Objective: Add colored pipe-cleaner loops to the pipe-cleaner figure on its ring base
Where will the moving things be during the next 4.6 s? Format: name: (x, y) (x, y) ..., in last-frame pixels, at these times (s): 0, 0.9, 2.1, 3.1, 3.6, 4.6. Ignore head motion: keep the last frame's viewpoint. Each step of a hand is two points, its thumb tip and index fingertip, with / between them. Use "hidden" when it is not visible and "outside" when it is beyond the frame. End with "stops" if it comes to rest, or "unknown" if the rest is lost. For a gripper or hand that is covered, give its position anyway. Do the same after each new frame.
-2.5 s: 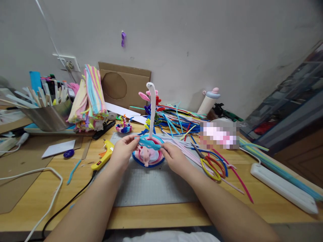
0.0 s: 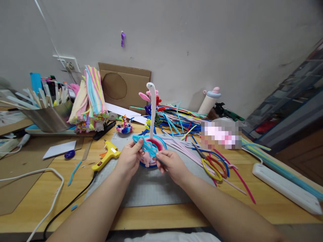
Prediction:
light blue pipe-cleaner loop bundle: (146, 146) (162, 132) (148, 143) (143, 145) (140, 148) (139, 148)
left hand: (144, 139)/(142, 144) (139, 138)/(136, 135) (159, 151)/(156, 154) (156, 149)/(154, 154) (157, 150)/(155, 155) (158, 151)/(157, 152)
right hand: (156, 153)/(156, 162) (169, 144)/(167, 149) (158, 152)/(157, 160) (157, 153)/(157, 158) (158, 153)/(160, 159) (157, 152)/(158, 154)

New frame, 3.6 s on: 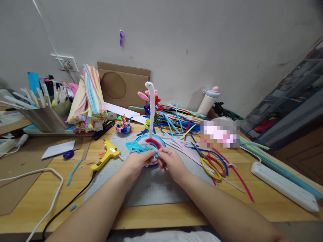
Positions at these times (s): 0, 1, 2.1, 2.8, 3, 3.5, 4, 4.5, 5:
light blue pipe-cleaner loop bundle: (139, 148) (138, 147) (140, 147) (143, 143) (144, 144) (149, 143) (148, 146) (150, 146) (151, 144)
left hand: (157, 150)/(154, 155) (157, 150)/(156, 152) (159, 153)/(157, 152) (157, 152)/(153, 158) (157, 151)/(154, 158) (144, 138)/(143, 137) (150, 144)/(150, 148) (151, 150)/(156, 148) (154, 149)/(155, 146)
right hand: (157, 153)/(160, 158) (156, 152)/(157, 153) (156, 155)/(155, 158) (155, 155)/(153, 157) (155, 153)/(155, 156) (158, 151)/(159, 154) (154, 154)/(154, 160) (157, 153)/(159, 160) (158, 153)/(159, 159)

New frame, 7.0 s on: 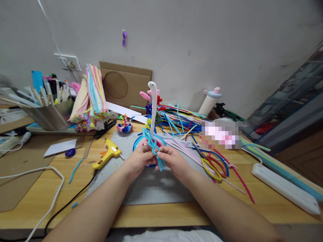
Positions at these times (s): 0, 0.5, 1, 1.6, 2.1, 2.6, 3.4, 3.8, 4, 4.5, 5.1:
light blue pipe-cleaner loop bundle: (153, 145) (156, 139) (150, 142) (149, 143) (148, 144) (147, 143) (153, 165) (155, 167) (158, 167) (157, 159) (150, 158)
left hand: (159, 151)/(158, 152) (155, 146)/(154, 144) (155, 146)/(152, 151) (147, 141)/(149, 140) (150, 143)/(150, 143) (155, 147)/(153, 152) (160, 173)/(152, 171) (160, 171)/(155, 174) (160, 169)/(156, 173) (164, 159)/(160, 164) (158, 152)/(156, 155)
right hand: (157, 154)/(155, 155) (159, 149)/(161, 153) (157, 153)/(157, 157) (156, 154)/(156, 159) (156, 154)/(157, 158) (156, 154)/(157, 159) (157, 168)/(159, 172) (161, 168)/(162, 174) (164, 169)/(162, 172) (165, 152)/(166, 149) (164, 152)/(164, 154)

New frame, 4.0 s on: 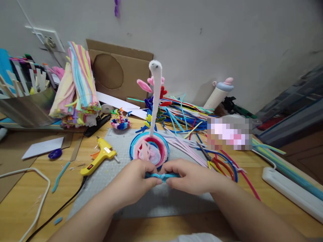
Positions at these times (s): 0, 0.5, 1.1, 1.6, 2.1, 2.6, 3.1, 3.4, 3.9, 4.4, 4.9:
light blue pipe-cleaner loop bundle: (159, 177) (158, 170) (150, 169) (155, 178) (170, 201) (161, 176) (156, 167) (158, 162) (161, 175) (169, 190) (159, 169)
left hand: (162, 181)/(157, 185) (168, 171)/(162, 175) (160, 161)/(157, 165) (168, 178)/(165, 184) (175, 207)/(168, 216) (171, 180)/(167, 183) (166, 164)/(164, 168) (165, 163)/(162, 170) (165, 179)/(167, 185) (177, 197)/(176, 201) (165, 166)/(166, 170)
right hand: (167, 181)/(164, 184) (170, 162)/(170, 157) (167, 162)/(167, 162) (173, 178)/(166, 178) (168, 194)/(176, 187) (168, 169)/(171, 170) (170, 172)/(173, 181) (168, 172)/(166, 173) (169, 174)/(168, 177) (175, 182)/(175, 186) (170, 169)/(165, 171)

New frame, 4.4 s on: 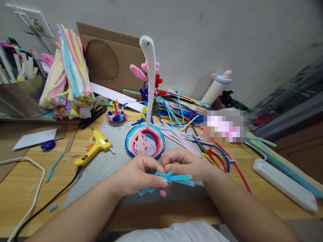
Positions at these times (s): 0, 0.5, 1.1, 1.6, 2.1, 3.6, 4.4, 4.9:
light blue pipe-cleaner loop bundle: (161, 177) (152, 158) (146, 172) (156, 168) (154, 177) (156, 136) (145, 140) (145, 140)
left hand: (169, 183)/(168, 187) (158, 155)/(159, 159) (163, 159)/(161, 165) (164, 173)/(163, 180) (167, 176)/(166, 178) (149, 139)/(146, 138) (143, 136)/(142, 138) (150, 141)/(149, 141)
right hand: (167, 170)/(168, 174) (163, 158)/(158, 160) (165, 164)/(161, 165) (161, 166)/(164, 170) (168, 172)/(162, 169) (173, 135)/(174, 138) (155, 157)/(154, 155) (156, 158)/(154, 158)

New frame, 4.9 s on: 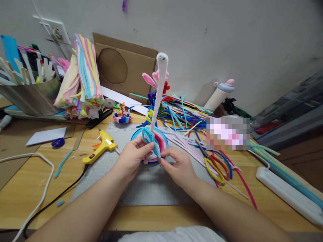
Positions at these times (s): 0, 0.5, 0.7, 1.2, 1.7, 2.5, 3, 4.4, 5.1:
light blue pipe-cleaner loop bundle: (151, 141) (151, 147) (151, 147) (149, 142) (151, 145) (154, 143) (154, 143) (154, 143) (155, 149)
left hand: (156, 143)/(155, 143) (155, 143)/(153, 146) (155, 142)/(155, 145) (161, 149)/(158, 150) (162, 152)/(158, 151) (147, 134)/(146, 134) (146, 136)/(143, 136) (149, 136)/(150, 140) (153, 141)/(154, 144)
right hand: (161, 159)/(159, 160) (159, 160)/(156, 161) (160, 159)/(157, 160) (159, 158)/(160, 159) (161, 156)/(159, 159) (161, 152)/(163, 155) (164, 150)/(165, 158) (162, 151)/(163, 157) (160, 157)/(163, 162)

